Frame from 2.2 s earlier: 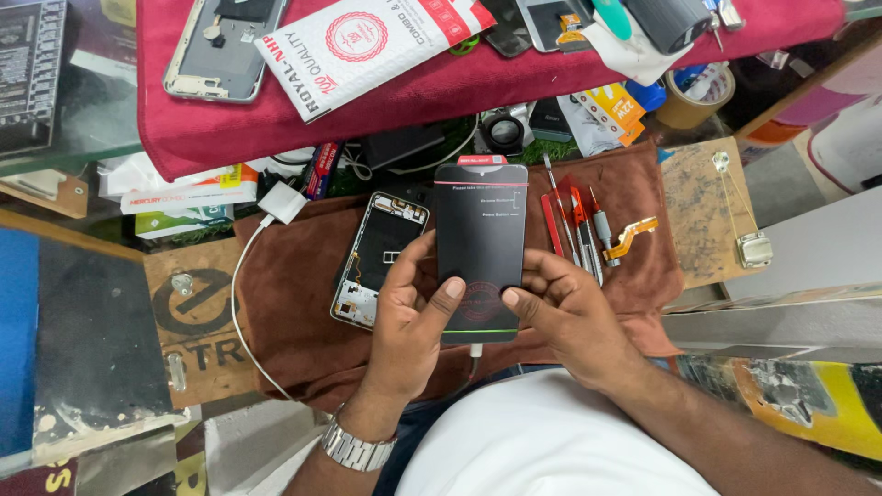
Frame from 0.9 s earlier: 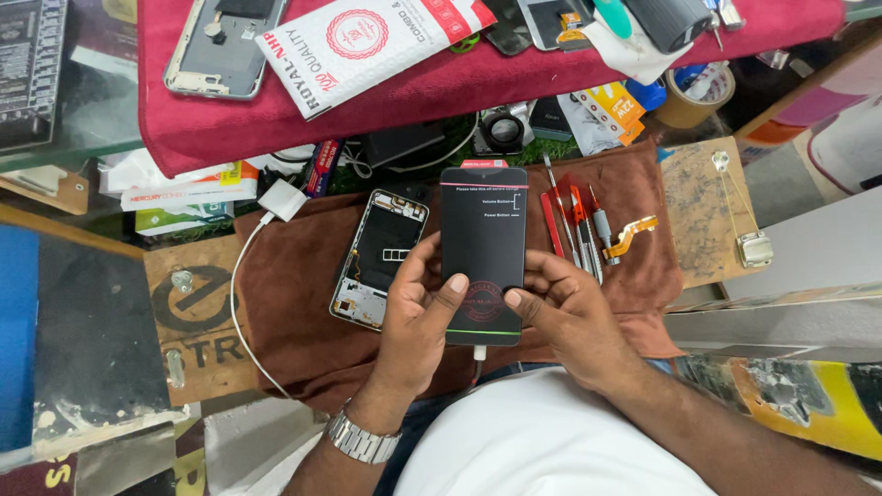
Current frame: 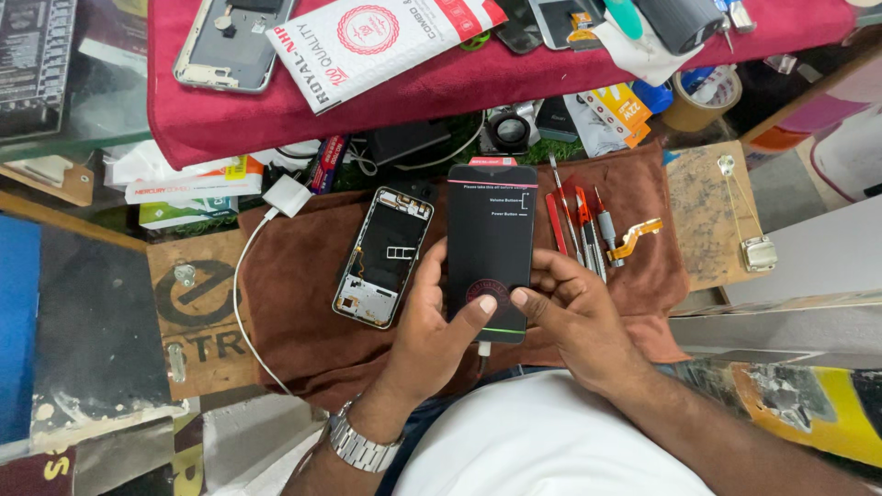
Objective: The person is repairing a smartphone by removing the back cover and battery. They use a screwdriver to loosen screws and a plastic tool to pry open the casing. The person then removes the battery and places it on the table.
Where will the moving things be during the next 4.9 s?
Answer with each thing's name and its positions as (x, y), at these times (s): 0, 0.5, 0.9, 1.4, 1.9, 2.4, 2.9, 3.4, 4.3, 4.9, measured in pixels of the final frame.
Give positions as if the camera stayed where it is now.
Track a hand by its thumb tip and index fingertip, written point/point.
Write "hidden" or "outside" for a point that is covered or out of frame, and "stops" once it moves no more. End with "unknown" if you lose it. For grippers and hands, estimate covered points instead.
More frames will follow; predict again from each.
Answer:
smartphone body with black screen: (491, 252) (496, 254) (496, 254) (490, 253) (423, 243) (436, 211) (421, 232) (459, 264) (511, 312) (509, 307)
white phone battery: hidden hidden hidden hidden hidden hidden hidden (456, 286) (482, 313) (497, 329)
dark charging cable with white plug: (482, 365) (484, 363) (484, 364) (485, 366) (449, 383) (508, 322) (499, 318) (569, 306) (579, 318) (564, 330)
left hand: (491, 298)/(471, 236) (485, 316)/(467, 239) (474, 317)/(467, 240) (481, 311)/(467, 239) (404, 259)/(454, 229) (474, 237)/(437, 218) (429, 239)/(426, 222) (402, 263)/(501, 262) (514, 341)/(549, 261) (477, 328)/(545, 321)
right hand: (517, 294)/(503, 262) (518, 296)/(506, 267) (519, 295)/(508, 271) (516, 295)/(504, 266) (505, 311)/(492, 296) (519, 296)/(490, 307) (498, 308)/(495, 322) (544, 302)/(546, 290) (547, 286)/(555, 280) (558, 279)/(549, 253)

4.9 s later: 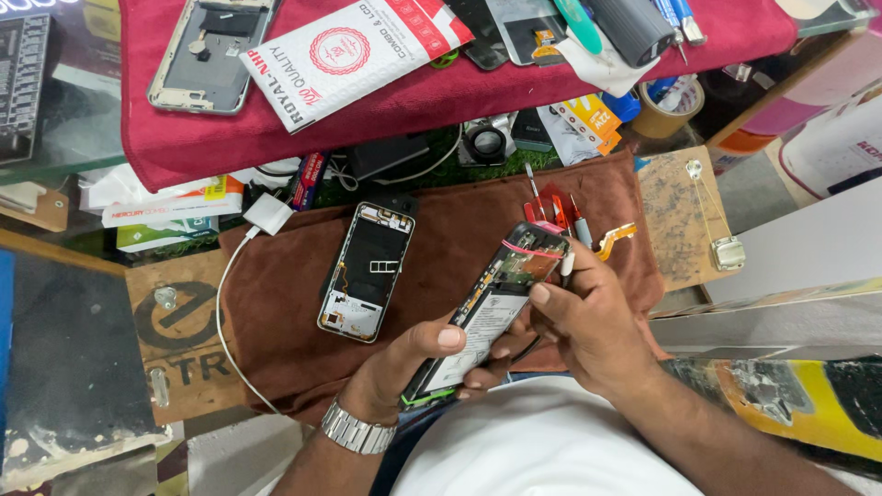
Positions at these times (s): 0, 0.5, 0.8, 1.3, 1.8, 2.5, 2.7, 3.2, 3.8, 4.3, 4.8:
smartphone body with black screen: (487, 314) (489, 315) (492, 318) (493, 323) (461, 284) (465, 332) stops
dark charging cable with white plug: (537, 335) (537, 338) (573, 272) (583, 278) (514, 276) stops
left hand: (451, 336)/(522, 326) (456, 329)/(520, 336) (459, 331)/(529, 340) (454, 312)/(531, 337) (477, 281)/(466, 250) (451, 281)/(451, 260) (460, 289)/(462, 264) (464, 290)/(461, 262) (465, 289)/(462, 263) (464, 287)/(460, 268) (465, 290)/(466, 269)
right hand: (534, 285)/(525, 260) (536, 284)/(531, 271) (537, 291)/(528, 278) (536, 295)/(531, 278) (520, 306)/(497, 284) (505, 337)/(485, 326) (505, 327)/(490, 332) stops

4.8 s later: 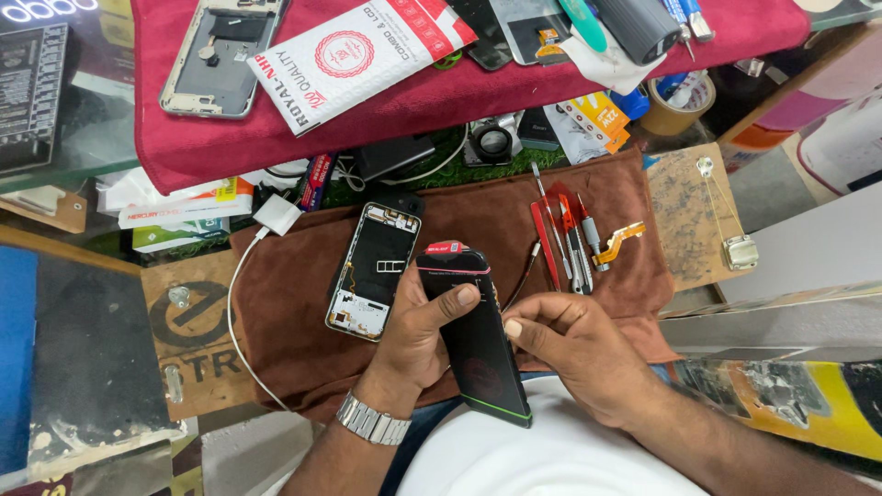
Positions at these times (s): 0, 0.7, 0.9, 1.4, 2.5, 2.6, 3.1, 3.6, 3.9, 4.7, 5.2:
smartphone body with black screen: (475, 333) (477, 334) (475, 335) (475, 335) (474, 332) (474, 332) (475, 332) (475, 332) (473, 328) (477, 260) (476, 301)
left hand: (473, 290)/(474, 270) (474, 288)/(475, 268) (475, 289)/(477, 275) (472, 288)/(472, 272) (472, 286)/(471, 266) (472, 287)/(471, 267) (474, 286)/(473, 271) (471, 285)/(471, 272) (468, 281)/(465, 266) (457, 256)/(470, 249) (428, 276)/(523, 288)
right hand: (513, 324)/(497, 327) (514, 324)/(497, 326) (514, 324)/(498, 326) (514, 323)/(498, 327) (511, 321)/(496, 325) (511, 321)/(496, 326) (513, 321)/(497, 325) (513, 320)/(499, 324) (516, 317)/(502, 319) (507, 301)/(494, 274) (533, 277)/(538, 273)

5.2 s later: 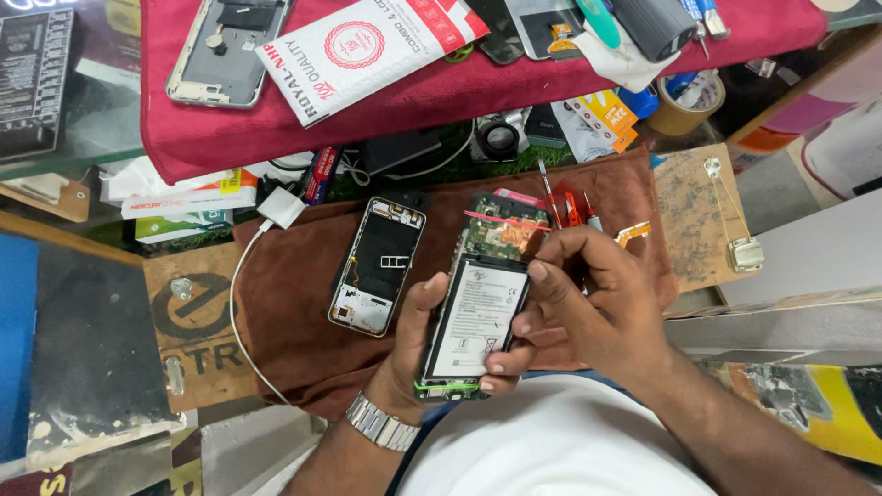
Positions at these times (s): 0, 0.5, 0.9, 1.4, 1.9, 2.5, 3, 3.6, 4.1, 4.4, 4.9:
smartphone body with black screen: (480, 296) (491, 303) (489, 304) (471, 278) (483, 288) (488, 288) (470, 288) (479, 292) (476, 291) (485, 305) (492, 302)
white phone battery: (475, 320) (490, 326) (487, 323) (475, 294) (488, 305) (492, 296) (477, 301) (487, 304) (489, 305) (497, 318) (503, 321)
left hand: (432, 271)/(527, 284) (471, 287)/(521, 320) (472, 282)/(517, 312) (448, 256)/(494, 289) (467, 261)/(516, 297) (462, 264)/(515, 301) (442, 264)/(500, 293) (459, 271)/(504, 298) (466, 270)/(514, 298) (470, 282)/(539, 298) (480, 277)/(530, 305)
right hand: (536, 273)/(541, 269) (530, 278)/(535, 267) (527, 277)/(535, 274) (487, 357)/(495, 282) (491, 364)/(491, 285) (495, 366)/(476, 324) (494, 368)/(502, 281) (494, 368)/(495, 280) (498, 369)/(469, 336) (524, 330)/(509, 308) (500, 392)/(504, 287)

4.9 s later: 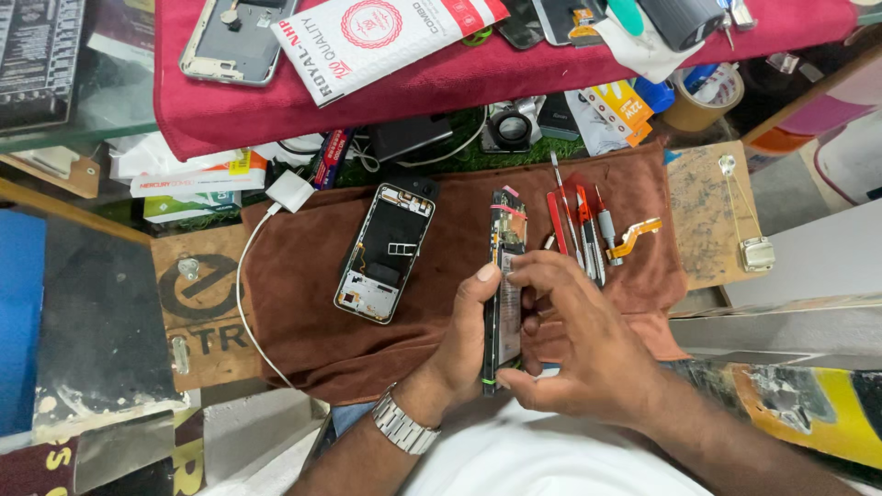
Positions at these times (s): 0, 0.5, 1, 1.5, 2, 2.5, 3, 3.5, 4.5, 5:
smartphone body with black screen: (502, 291) (506, 301) (478, 271) (483, 244) (491, 235) stops
white phone battery: (510, 311) (531, 323) (550, 271) (570, 258) (564, 264) (561, 273) (559, 281) (530, 262) (498, 275) (515, 282)
left hand: (487, 267)/(537, 298) (497, 266)/(552, 295) (450, 248)/(515, 258) (474, 242)/(479, 227) (518, 271)/(525, 249) (537, 290)/(547, 269) (543, 302)/(550, 281) (516, 265)/(524, 247) (543, 280)/(501, 259) (566, 298)/(514, 265)
right hand: (505, 382)/(513, 277) (535, 370)/(512, 289) (566, 293)/(574, 261) (581, 280)/(585, 231) (576, 276)/(583, 239) (592, 262)/(567, 256) (583, 265)/(560, 257) (559, 279)/(534, 273) (525, 328)/(526, 319) (552, 307)/(537, 273)

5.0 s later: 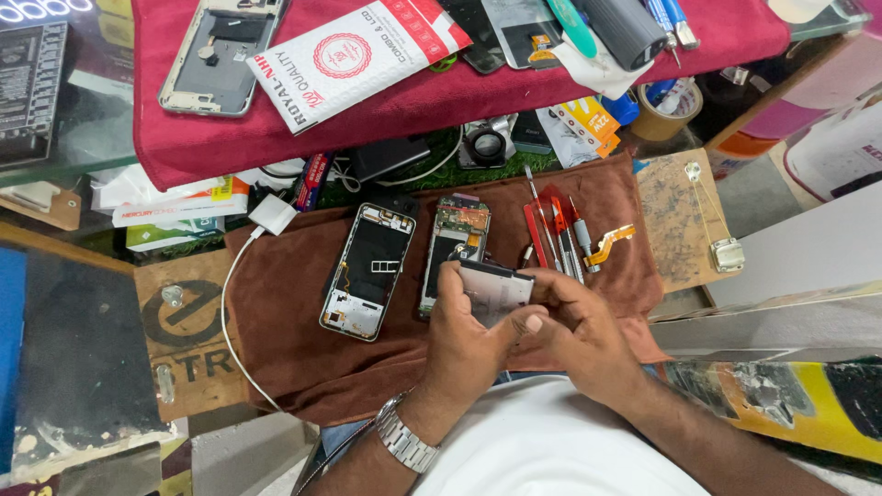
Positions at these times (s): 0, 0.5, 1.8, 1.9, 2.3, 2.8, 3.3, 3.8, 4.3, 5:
white phone battery: (493, 293) (516, 297) (530, 288) (531, 290) (535, 286) (554, 288) (555, 291) (450, 303) (491, 306) (537, 343)
black battery activation board: (25, 94) (25, 94) (25, 94) (25, 94) (25, 94) (25, 94) (25, 94) (25, 94) (25, 94) outside
left hand: (541, 308)/(492, 278) (555, 318)/(503, 273) (520, 297)/(524, 291) (520, 297)/(522, 289) (510, 287)/(529, 287) (541, 332)/(537, 311) (538, 337)/(532, 313) (381, 257)/(494, 260) (435, 261)/(494, 242) outside
right hand: (529, 317)/(514, 284) (540, 310)/(531, 298) (533, 293)/(532, 272) (530, 294)/(531, 274) (534, 291)/(534, 267) (568, 260)/(548, 261) (567, 267)/(551, 267) (543, 298)/(525, 277) (515, 319)/(494, 303) (532, 301)/(518, 333)

